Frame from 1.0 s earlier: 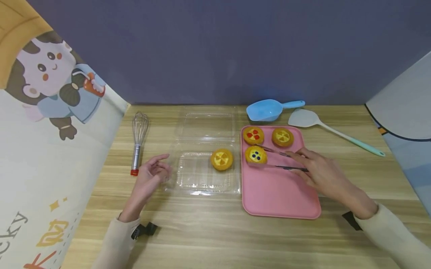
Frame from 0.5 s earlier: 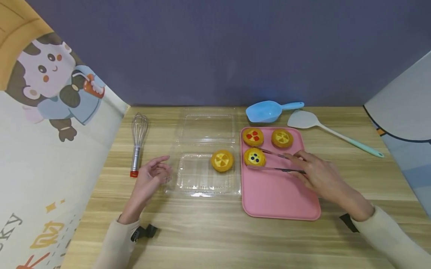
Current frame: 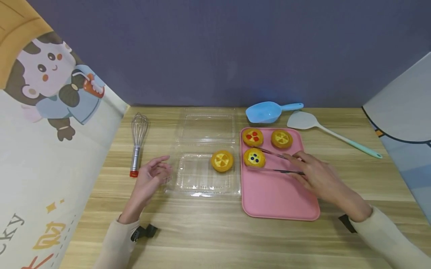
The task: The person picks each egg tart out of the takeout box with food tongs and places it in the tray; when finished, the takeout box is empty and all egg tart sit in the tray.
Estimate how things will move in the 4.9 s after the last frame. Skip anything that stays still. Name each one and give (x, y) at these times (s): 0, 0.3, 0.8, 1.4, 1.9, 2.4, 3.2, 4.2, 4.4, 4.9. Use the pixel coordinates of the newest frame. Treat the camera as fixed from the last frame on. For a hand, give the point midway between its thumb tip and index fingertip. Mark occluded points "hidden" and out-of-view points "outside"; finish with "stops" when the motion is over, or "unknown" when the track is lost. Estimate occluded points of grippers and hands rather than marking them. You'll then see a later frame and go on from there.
metal food tongs: (281, 164) (281, 161) (282, 160) (250, 156) (242, 158) (237, 161) (234, 163) (232, 163) (232, 162) (250, 156)
egg tart with yellow fruit wedges: (222, 161) (222, 161) (222, 161) (222, 161) (222, 161) (218, 165) (211, 165) (208, 165) (209, 164) (223, 153)
right hand: (290, 167) (290, 166) (287, 164) (258, 157) (249, 160) (244, 163) (241, 165) (237, 164) (239, 163) (257, 159)

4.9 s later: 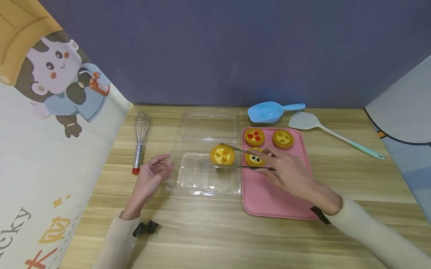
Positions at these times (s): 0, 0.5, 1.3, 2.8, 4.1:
metal food tongs: (249, 159) (278, 155) (306, 174) (320, 175) (342, 176)
egg tart with yellow fruit wedges: (222, 155) (251, 148) (281, 162) (279, 165) (279, 165)
right hand: (256, 163) (289, 160) (316, 178) (330, 181) (350, 186)

